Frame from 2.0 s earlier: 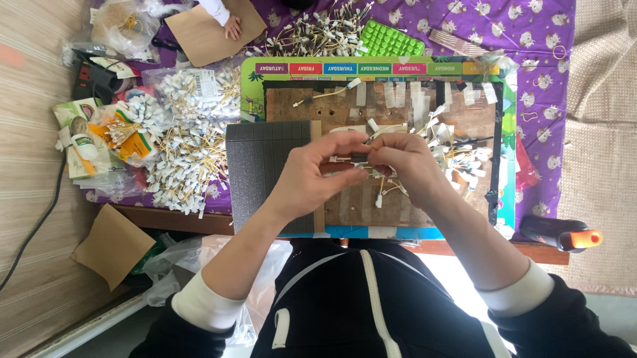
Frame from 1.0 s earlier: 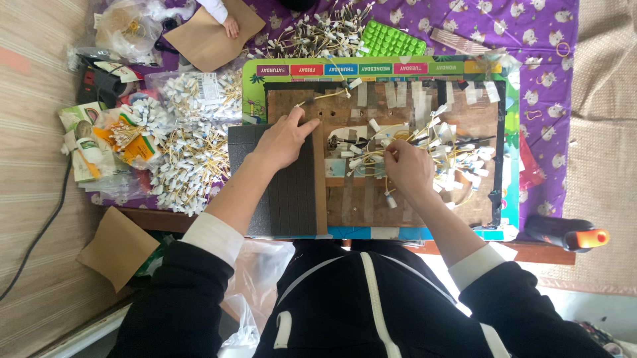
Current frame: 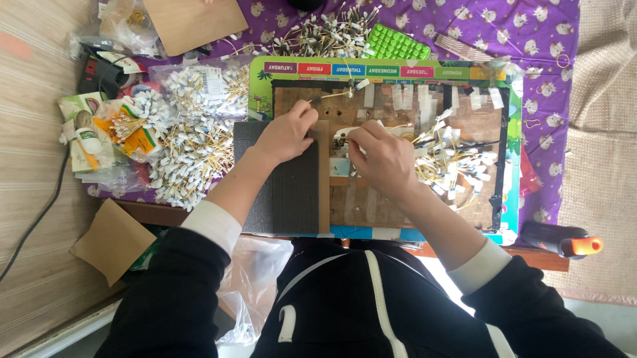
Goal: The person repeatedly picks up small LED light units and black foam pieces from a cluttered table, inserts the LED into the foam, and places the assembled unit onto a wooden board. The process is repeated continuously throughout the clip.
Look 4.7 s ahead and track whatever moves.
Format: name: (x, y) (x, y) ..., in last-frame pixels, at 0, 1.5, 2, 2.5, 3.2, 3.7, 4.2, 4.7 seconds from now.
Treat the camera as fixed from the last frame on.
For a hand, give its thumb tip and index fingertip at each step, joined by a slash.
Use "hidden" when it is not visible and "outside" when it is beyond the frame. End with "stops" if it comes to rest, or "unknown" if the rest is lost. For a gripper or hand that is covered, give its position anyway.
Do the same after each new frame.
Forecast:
yellow LED wire with white connectors: (362, 142) (373, 142) (374, 151) (376, 155) hidden hidden hidden hidden
small black foam strip: (307, 129) (358, 143) (366, 151) (370, 153) hidden hidden hidden hidden
yellow LED wire with white connectors: hidden hidden hidden hidden hidden (394, 165) (406, 136) (395, 121)
small black foam strip: hidden hidden hidden hidden hidden (305, 132) (297, 139) (332, 93)
left hand: (311, 141)/(310, 124) (337, 140)/(362, 156) (370, 158)/(374, 142) (360, 144)/(370, 120) (312, 99)/(310, 82) (303, 140)/(307, 128) (304, 148)/(297, 128) (354, 153)/(327, 107)
right hand: (350, 141)/(351, 140) (373, 140)/(373, 136) (383, 153)/(385, 148) (383, 157)/(385, 154) (395, 162)/(395, 157) (403, 165)/(400, 159) (390, 143)/(392, 123) (398, 123)/(413, 94)

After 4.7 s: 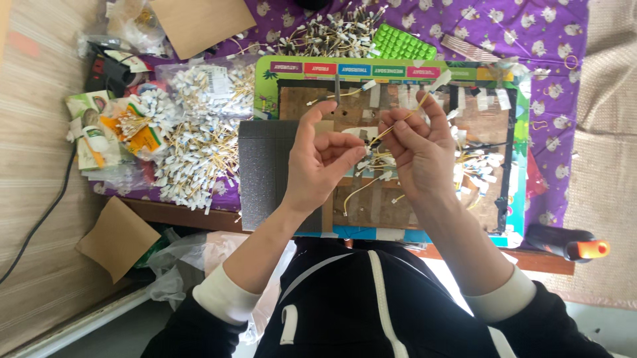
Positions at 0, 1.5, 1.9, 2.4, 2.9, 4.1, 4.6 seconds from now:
yellow LED wire with white connectors: (400, 120) (371, 143) (374, 145) (374, 145) (373, 147) (393, 158) (397, 162)
small black foam strip: (337, 92) (333, 136) (364, 148) (364, 152) (363, 149) (381, 157) (385, 160)
left hand: (358, 151)/(332, 105) (333, 148)/(328, 143) (360, 156)/(354, 157) (361, 157)/(356, 161) (359, 151)/(354, 159) (382, 168)/(382, 144) (370, 158)/(381, 131)
right hand: (403, 123)/(419, 94) (365, 144)/(368, 139) (375, 150)/(373, 140) (375, 148)/(372, 141) (375, 151)/(373, 144) (398, 160)/(399, 154) (398, 170)/(399, 165)

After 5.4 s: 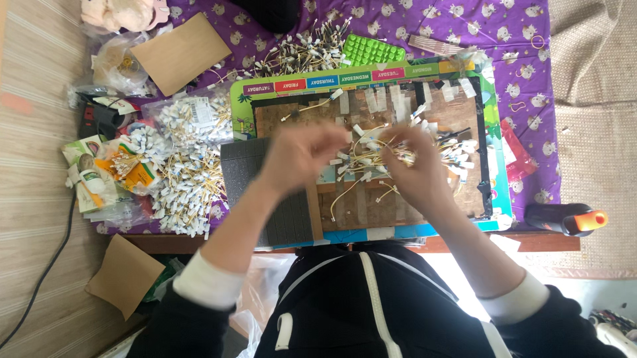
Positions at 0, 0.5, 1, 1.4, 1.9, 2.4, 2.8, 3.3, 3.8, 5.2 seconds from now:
yellow LED wire with white connectors: (346, 190) (350, 202) (345, 200) (350, 151) (347, 152) (349, 151) (350, 151) (350, 145) (355, 159) (312, 109)
small black foam strip: hidden hidden (281, 154) (273, 154) (298, 154) (340, 155) (339, 150) (339, 144) (347, 161) (295, 117)
left hand: (341, 146)/(346, 136) (284, 147)/(294, 135) (280, 160)/(277, 146) (280, 156)/(265, 147) (299, 161)/(288, 156) (339, 167)/(336, 171) (338, 158)/(337, 167) (308, 141)/(347, 158) (342, 163)/(348, 150) (292, 113)/(296, 100)
right hand: (386, 159)/(383, 152) (353, 213)/(342, 206) (352, 209)/(343, 201) (348, 161)/(342, 142) (347, 157)/(337, 146) (350, 156)/(339, 125) (350, 155)/(344, 139) (353, 150)/(352, 145) (358, 158)/(357, 153) (387, 165)/(384, 156)

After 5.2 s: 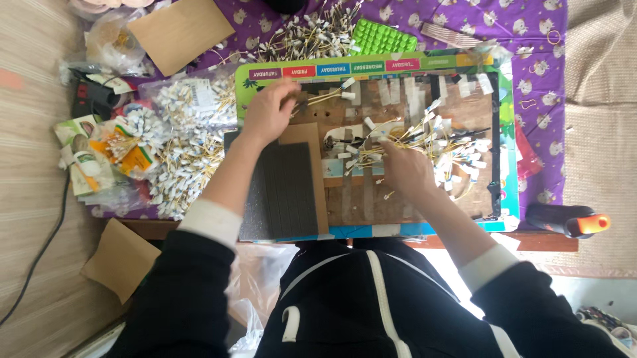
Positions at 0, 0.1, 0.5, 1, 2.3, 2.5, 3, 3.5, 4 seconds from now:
yellow LED wire with white connectors: hidden hidden (383, 163) (353, 144) (353, 145) (355, 143) (364, 153) (366, 153) (364, 157)
small black foam strip: hidden hidden (273, 142) (265, 148) (342, 141) (345, 144) (355, 152) (356, 161) (353, 155)
left hand: (292, 104)/(297, 91) (277, 127)/(286, 118) (270, 150)/(275, 133) (269, 154)/(260, 138) (340, 148)/(339, 158) (335, 146)/(344, 167) (339, 142)/(358, 142) (329, 136)/(347, 130) (341, 146)/(351, 130)
right hand: (388, 161)/(385, 151) (390, 158)/(386, 154) (390, 163)/(391, 155) (346, 145)/(343, 138) (353, 149)/(354, 139) (353, 143)/(355, 138) (368, 153)/(366, 146) (374, 156)/(371, 151) (370, 162)/(369, 157)

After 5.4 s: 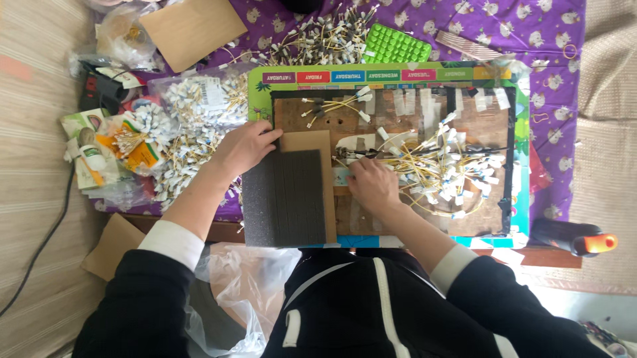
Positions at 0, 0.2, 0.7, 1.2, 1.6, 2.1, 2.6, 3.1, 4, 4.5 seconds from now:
yellow LED wire with white connectors: (370, 156) (372, 154) (370, 149) (366, 150) (364, 150) (373, 152) (372, 152) (374, 150) (377, 167) (352, 126)
small black foam strip: (276, 142) (274, 143) (270, 148) (319, 131) (327, 133) (357, 166) (360, 156) (359, 154) (365, 166) (334, 138)
left hand: (272, 148)/(278, 133) (273, 150)/(274, 139) (279, 155)/(267, 139) (325, 150)/(314, 141) (333, 148)/(320, 140) (352, 174)/(345, 169) (357, 166)/(351, 169) (335, 152)/(363, 169) (342, 143)/(357, 123) (355, 135)/(356, 114)
right hand: (350, 177)/(354, 174) (352, 177)/(355, 175) (368, 150)/(366, 145) (365, 147)/(366, 144) (360, 151)/(357, 144) (373, 158)/(370, 140) (373, 160)/(370, 144) (374, 152)/(375, 147) (379, 170)/(380, 165) (404, 148)/(399, 146)

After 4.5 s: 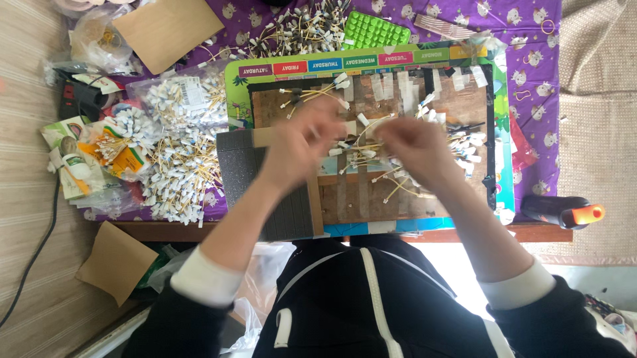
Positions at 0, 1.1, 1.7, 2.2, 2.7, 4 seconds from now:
yellow LED wire with white connectors: (328, 119) (308, 96) stops
small black foam strip: (312, 132) (292, 99) stops
yellow LED wire with white connectors: hidden (397, 160) (353, 140) stops
left hand: (334, 128)/(333, 107) (250, 150)/(257, 131) (249, 154)/(256, 133) (251, 152)/(254, 135) (251, 151)/(240, 143) (267, 144)/(245, 130)
right hand: (384, 138)/(380, 137) (394, 159)/(403, 136) (350, 141)/(350, 135) (344, 140)/(346, 136) (353, 142)/(357, 137) (347, 142)/(352, 140)

